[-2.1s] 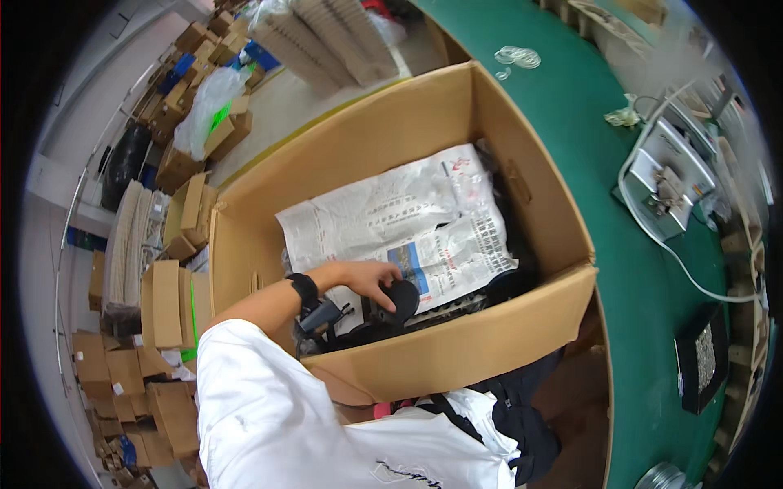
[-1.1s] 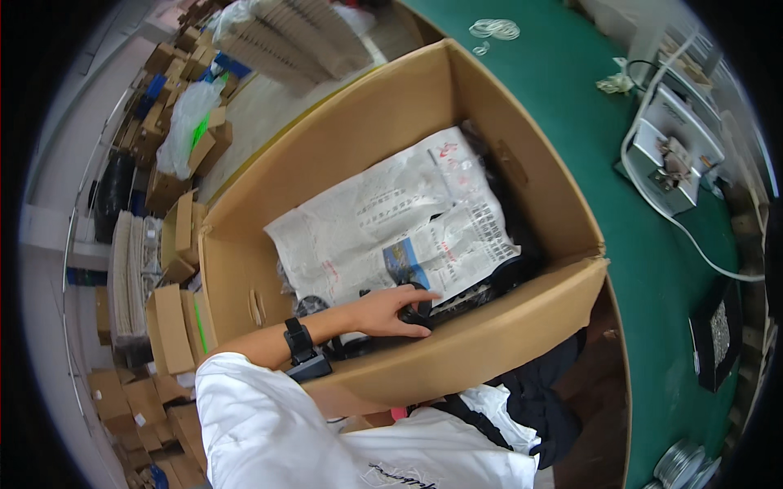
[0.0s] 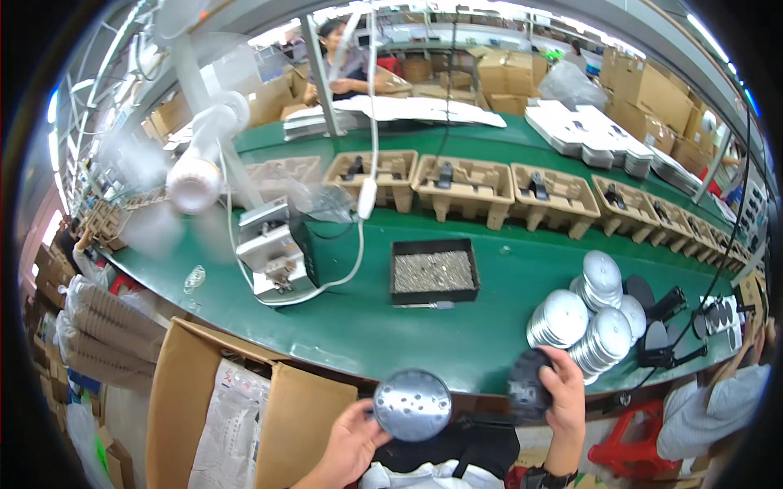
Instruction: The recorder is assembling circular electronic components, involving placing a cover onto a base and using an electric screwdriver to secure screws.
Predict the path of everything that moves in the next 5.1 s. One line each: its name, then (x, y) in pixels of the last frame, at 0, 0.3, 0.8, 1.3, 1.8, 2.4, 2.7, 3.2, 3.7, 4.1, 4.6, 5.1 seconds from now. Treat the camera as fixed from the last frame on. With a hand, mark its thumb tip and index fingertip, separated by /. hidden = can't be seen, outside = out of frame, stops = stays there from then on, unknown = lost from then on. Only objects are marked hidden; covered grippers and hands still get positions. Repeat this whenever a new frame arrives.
black round plastic base: (412, 406) (434, 359) (433, 351) stops
black round plastic base: (530, 385) (488, 364) (486, 395) stops
silver metal disc cover: (564, 309) (564, 309) (547, 321) (487, 362) (489, 359) (494, 362) stops
silver metal disc cover: hidden hidden hidden hidden hidden hidden hidden hidden hidden hidden (471, 350) (424, 357)
left hand: (376, 422)/(375, 397) (425, 388)/(414, 381) (431, 391)/(404, 386) (481, 392)/(468, 344) (486, 389)/(473, 345) (486, 393)/(475, 345) (486, 395)/(482, 350) (484, 398)/(480, 356) (485, 396)/(480, 355) (486, 396)/(485, 353) (437, 391)/(418, 340) (416, 379)/(413, 344)
right hand: (537, 373)/(535, 351) (505, 348)/(508, 331) (549, 341)/(551, 322) (501, 365)/(509, 342) (498, 375)/(496, 348) (491, 382)/(505, 351) (486, 391)/(503, 355) (497, 396)/(507, 365) (497, 393)/(504, 366) (518, 380)/(525, 352) (487, 369)/(479, 348) (411, 393)/(416, 371)

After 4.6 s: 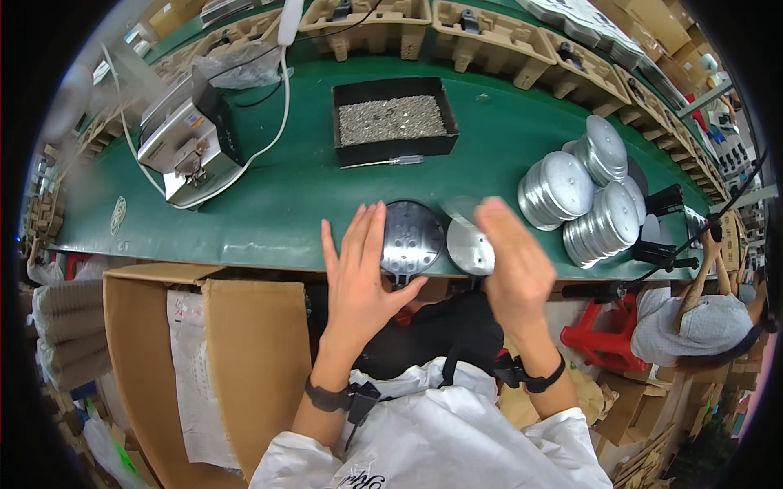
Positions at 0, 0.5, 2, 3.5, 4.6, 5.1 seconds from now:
silver metal disc cover: (466, 218) (403, 239) stops
black electric screwdriver: (593, 291) (593, 291) (583, 294) (616, 344) (632, 298) (584, 168)
left hand: (417, 284)/(382, 207) (383, 268)/(373, 216) (400, 126)/(392, 105) (501, 343)/(508, 330) (520, 302)/(531, 246) (407, 127)/(395, 117)
right hand: (493, 248)/(484, 214) (380, 291)/(382, 256) (588, 297)/(603, 286) (731, 381)/(713, 347) (706, 302)/(681, 258) (561, 149)/(552, 154)

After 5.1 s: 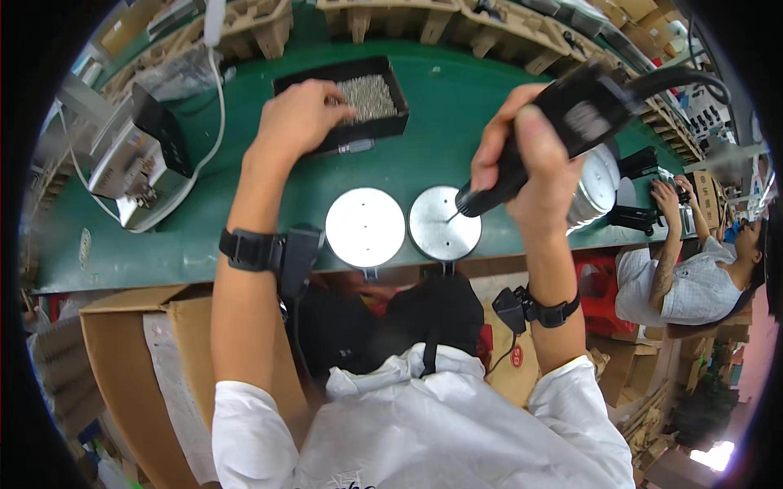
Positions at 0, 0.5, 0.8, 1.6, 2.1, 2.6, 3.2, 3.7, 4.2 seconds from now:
black electric screwdriver: (551, 134) (605, 209) (673, 318) (614, 286) (529, 289) (343, 156) (584, 232) (639, 326) (618, 345)
left hand: (348, 111)/(336, 102) (339, 79)/(327, 76) (322, 67)/(313, 66) (421, 331)/(415, 322) (398, 336)/(382, 333) (363, 289)/(294, 210) (364, 292)/(354, 282) (413, 315)/(411, 305) (399, 320)/(412, 314)
right hand: (519, 113)/(509, 120) (655, 190)/(626, 163) (730, 349)/(724, 289) (683, 322)/(603, 261) (622, 334)/(470, 262) (282, 125)/(283, 135) (731, 203)/(678, 116) (738, 378)/(736, 300) (722, 407)/(722, 333)

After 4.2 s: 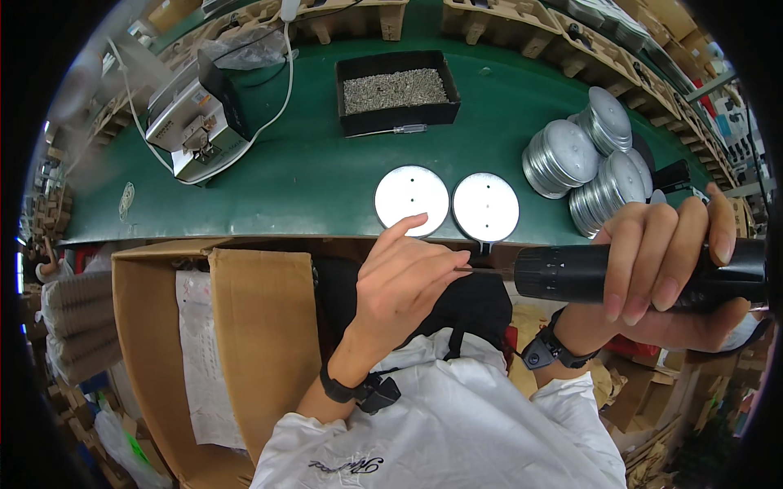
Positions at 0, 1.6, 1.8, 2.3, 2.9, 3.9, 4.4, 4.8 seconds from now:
silver metal disc cover: (411, 200) (415, 209) (516, 183) (610, 277) hidden hidden hidden hidden
black electric screwdriver: (636, 273) (603, 258) (604, 266) (600, 272) stops
black round plastic base: hidden hidden hidden hidden hidden (235, 469) (258, 470) (189, 353)
black round plastic base: hidden hidden hidden hidden hidden (241, 474) (266, 477) (183, 394)
left hand: (449, 264)/(463, 256) (446, 234)/(413, 153) (539, 219)/(534, 132) (636, 307)/(682, 253) (184, 403)/(163, 389) (213, 456)/(218, 448) (261, 470)/(255, 470) (174, 412)/(157, 398)
right hand: (734, 328)/(718, 245) (658, 204)/(639, 193) (655, 257)/(658, 252) (648, 296)/(663, 274) (690, 309)/(707, 309) (606, 295)/(616, 291) (599, 296)/(602, 294) (611, 340)/(604, 306)

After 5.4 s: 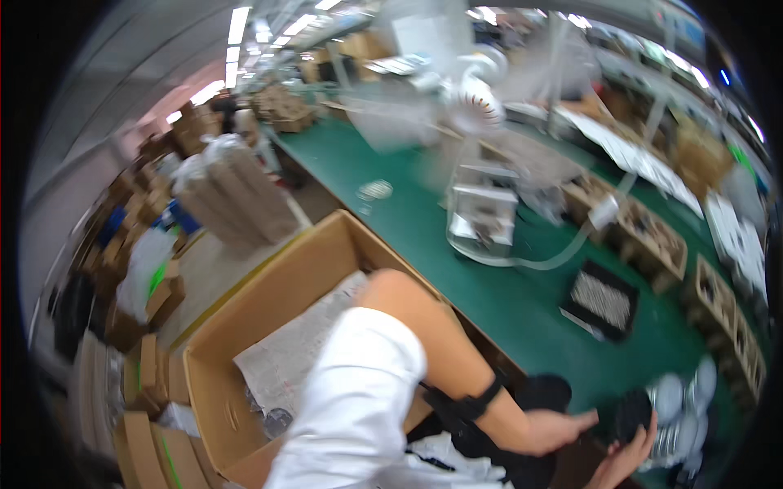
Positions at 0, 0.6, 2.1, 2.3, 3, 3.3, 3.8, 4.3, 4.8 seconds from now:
black electric screwdriver: (630, 484) (630, 484) (630, 484) (630, 484) (630, 484) (630, 484) (630, 484) outside outside
black round plastic base: (612, 422) (570, 355) (550, 396) stops
black round plastic base: (634, 413) (584, 428) stops
silver metal disc cover: hidden hidden (661, 377) (626, 368) (571, 371) (572, 367) (565, 368) stops
left hand: (547, 435)/(572, 420) (593, 402)/(626, 372) (587, 392)/(605, 334) (565, 391)/(587, 334) (559, 387)/(573, 346) (563, 385)/(584, 342) (566, 390)/(578, 347) (606, 319)/(606, 315) (602, 305)/(598, 299)
right hand: (634, 429)/(645, 411) (651, 388)/(666, 375) (649, 388)/(661, 372) (626, 381)/(634, 363) (569, 384)/(582, 360) (579, 384)/(586, 357) (587, 397)/(613, 371) (613, 487)/outside outside/(582, 487)

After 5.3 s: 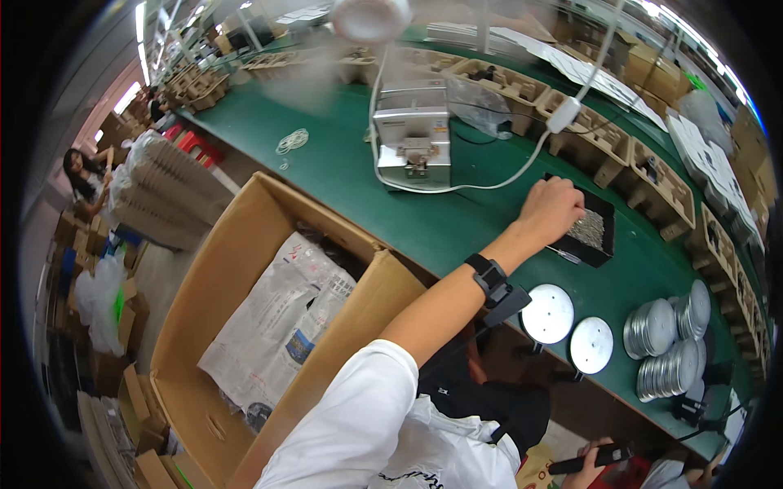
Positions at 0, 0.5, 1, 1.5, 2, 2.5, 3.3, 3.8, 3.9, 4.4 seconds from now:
black electric screwdriver: (590, 460) (660, 464) (668, 436) (668, 411) (669, 390) (668, 405) (682, 349) (672, 310) (672, 302) (684, 306)
left hand: (582, 215)/(576, 212) (601, 364)/(607, 356) (570, 403)/(575, 397) (567, 400)/(569, 407) (578, 381)/(582, 369) (578, 391)/(582, 378) (586, 367)/(607, 312) (586, 363)/(597, 308) stops
right hand: (589, 448)/(600, 434) (677, 483)/(685, 445) (697, 467)/(704, 427) (709, 405)/(703, 388) (707, 388)/(701, 358) (701, 407)/(702, 385) (697, 337)/(684, 316) (667, 291)/(661, 282) (667, 284)/(661, 275) (690, 295)/(676, 278)

